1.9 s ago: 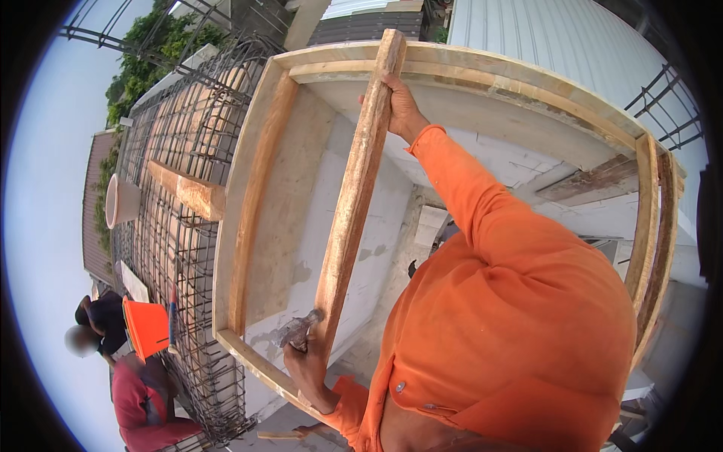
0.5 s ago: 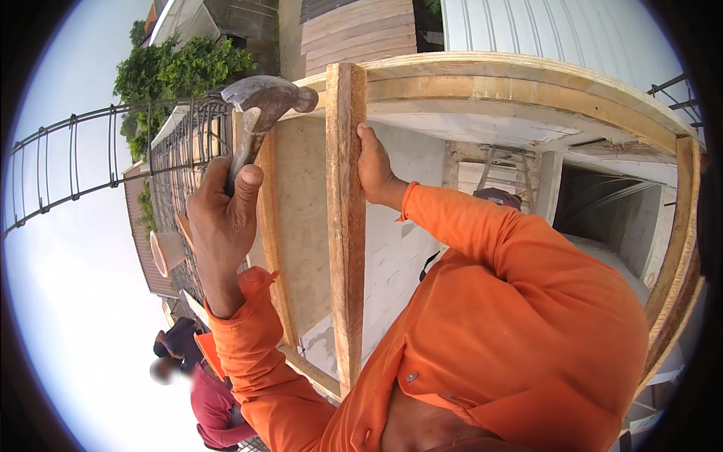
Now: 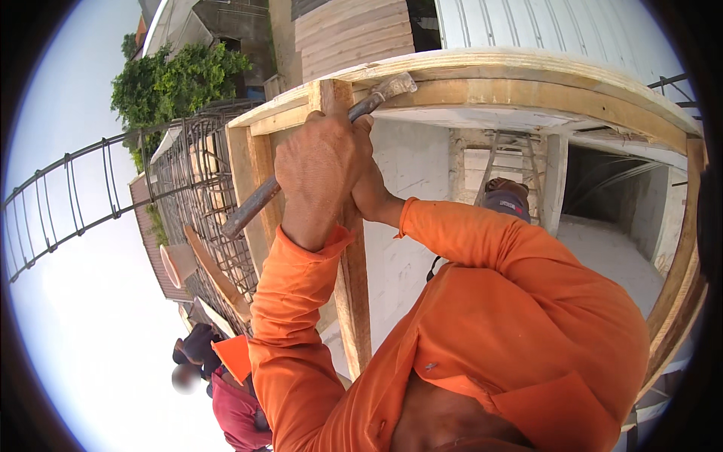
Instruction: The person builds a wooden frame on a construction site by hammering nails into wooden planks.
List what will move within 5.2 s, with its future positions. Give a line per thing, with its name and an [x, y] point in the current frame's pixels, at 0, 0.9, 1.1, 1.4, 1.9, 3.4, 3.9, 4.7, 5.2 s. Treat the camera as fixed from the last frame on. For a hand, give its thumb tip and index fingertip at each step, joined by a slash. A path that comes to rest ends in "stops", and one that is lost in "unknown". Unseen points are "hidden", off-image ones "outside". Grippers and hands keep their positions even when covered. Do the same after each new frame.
claw hammer: [333, 133] [362, 175] [332, 166] [330, 171] [352, 184] [358, 288] [352, 363] [412, 380] [416, 348]
long wooden beam: [350, 249] [353, 250] [350, 241] [350, 232] [343, 206] [335, 287] [351, 328] [353, 370] [361, 382]
left hand: [363, 125]/[337, 134] [363, 186]/[342, 163] [336, 174]/[317, 153] [339, 189]/[323, 164] [359, 190]/[322, 199] [355, 302]/[378, 303] [357, 372]/[381, 357] [406, 374]/[412, 370] [410, 343]/[413, 341]
right hand: [343, 150]/[324, 157] [365, 146]/[347, 156] [361, 150]/[344, 161] [359, 165]/[341, 171] [356, 173]/[349, 173] [378, 128]/[376, 130] [363, 255]/[334, 245] [368, 344]/[335, 345] [369, 343]/[359, 338]

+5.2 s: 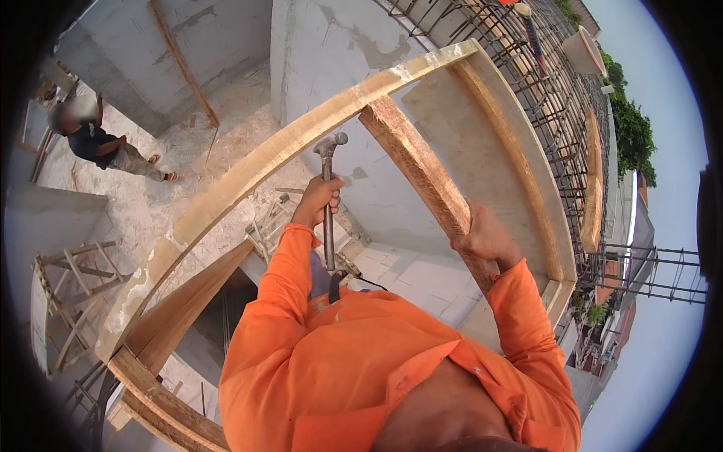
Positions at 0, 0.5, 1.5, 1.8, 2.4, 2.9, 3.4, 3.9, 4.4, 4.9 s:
claw hammer: [328, 175] [360, 165] [301, 124] [325, 86] [543, 276] [534, 316] [535, 335] [468, 257] [220, 174] [136, 191]
long wooden beam: [441, 194] [427, 172] [459, 235] [457, 244] [504, 308] [499, 296] [491, 299] [467, 238] stops
left hand: [345, 180]/[340, 180] [377, 168]/[375, 163] [317, 141]/[301, 156] [323, 98]/[290, 120] [542, 291]/[517, 277] [532, 320]/[522, 308] [535, 343]/[527, 324] [468, 273]/[458, 267] [254, 162]/[247, 173] [158, 184]/[149, 188]
right hand: [455, 245]/[454, 215] [457, 250]/[458, 220] [444, 233]/[445, 206] [444, 223]/[457, 188] [516, 342]/[508, 340] [511, 340]/[520, 319] [509, 342]/[522, 325] [507, 359]/[503, 357] [612, 242]/[609, 234] [584, 178]/[578, 182]

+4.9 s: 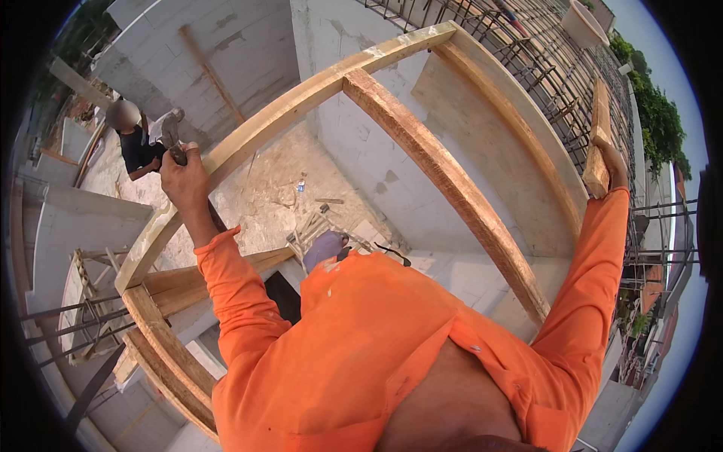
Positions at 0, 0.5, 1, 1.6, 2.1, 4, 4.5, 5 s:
claw hammer: [175, 149] [190, 144] [197, 134] [203, 132] [204, 129] [245, 101] [245, 109] [246, 104]
left hand: [192, 143]/[185, 150] [203, 144]/[194, 154] [208, 142]/[199, 151] [213, 143]/[203, 148] [215, 144]/[205, 147] [269, 109]/[262, 112] [265, 109]/[261, 114] [267, 103]/[258, 112]
right hand: [592, 136]/[590, 145] [600, 140]/[592, 146] [603, 141]/[590, 143] [606, 132]/[594, 136] [621, 161]/[620, 154] [529, 43]/[528, 41] [532, 27]/[533, 29] outside

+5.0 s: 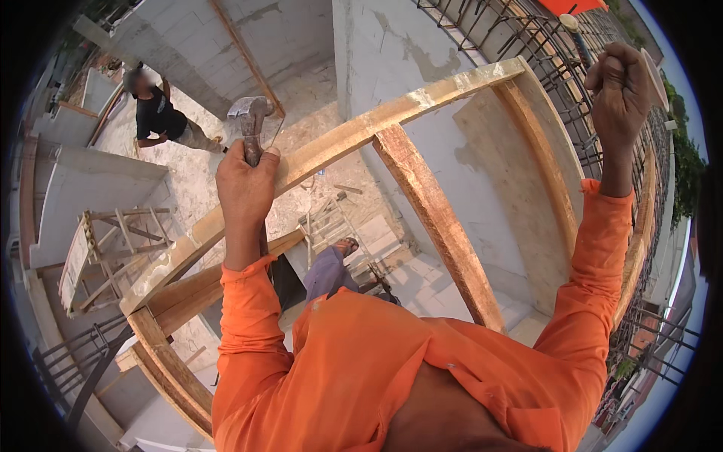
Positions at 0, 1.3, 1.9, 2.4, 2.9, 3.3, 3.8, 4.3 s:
claw hammer: [251, 145] hidden hidden [152, 217] [233, 380] [256, 387] [210, 380] [162, 356]
metal nail: hidden hidden hidden hidden [266, 137] [197, 200] stops
left hand: [276, 147]/[266, 155] [210, 155]/[197, 158] [183, 190]/[176, 193] [161, 214]/[162, 223] [243, 383]/[241, 389] [267, 391]/[265, 398] [219, 396]/[230, 401] [166, 371]/[182, 384]
right hand: [617, 61]/[612, 50] [417, 186]/[419, 155] [437, 175]/[440, 161] [440, 172]/[462, 166] [256, 146]/[256, 144] [193, 207]/[198, 212] [199, 217]/[204, 219] [209, 221]/[206, 220]

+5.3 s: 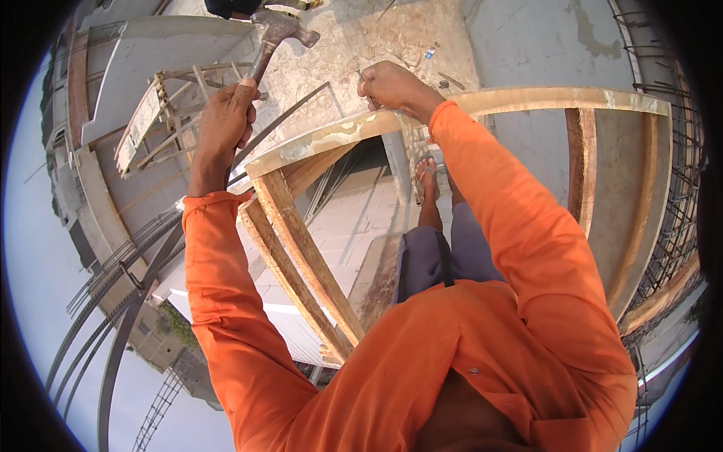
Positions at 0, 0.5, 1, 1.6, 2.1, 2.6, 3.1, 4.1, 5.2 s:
claw hammer: [261, 66] [233, 119] [222, 158] [293, 291] [346, 299] [400, 303] [380, 361] [271, 322] [252, 39]
left hand: [251, 79]/[257, 102] [276, 52]/[270, 78] [240, 166]/[241, 184] [309, 286]/[311, 295] [365, 300]/[363, 302] [423, 316]/[417, 316] [395, 377]/[390, 377] [286, 341]/[279, 349] [268, 76]/[262, 75]
right hand: [361, 91]/[365, 98] [360, 95]/[364, 99] [373, 74]/[382, 64] [428, 117]/[420, 91] [430, 113]/[422, 88] [431, 110]/[421, 84] [432, 111]/[421, 86] [424, 113]/[412, 93] [432, 121]/[429, 105]

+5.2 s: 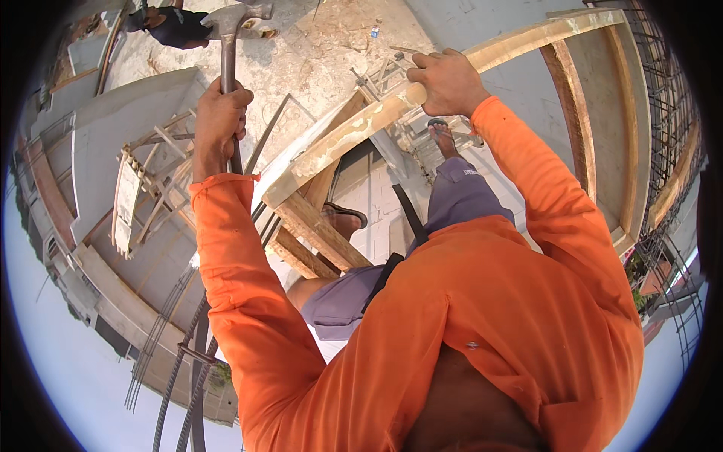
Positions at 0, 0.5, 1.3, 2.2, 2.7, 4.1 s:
claw hammer: [228, 68] [207, 78] [271, 134] [237, 182] [280, 135] [301, 134]
left hand: [257, 100]/[251, 101] [236, 100]/[227, 101] [288, 147]/[284, 158] [250, 163]/[254, 168] [295, 137]/[288, 143] [310, 141]/[303, 145]
right hand: [427, 93]/[418, 79] [430, 96]/[420, 83] [435, 94]/[422, 80] [417, 95]/[411, 77] [416, 93]/[409, 79] [376, 68]/[358, 63]

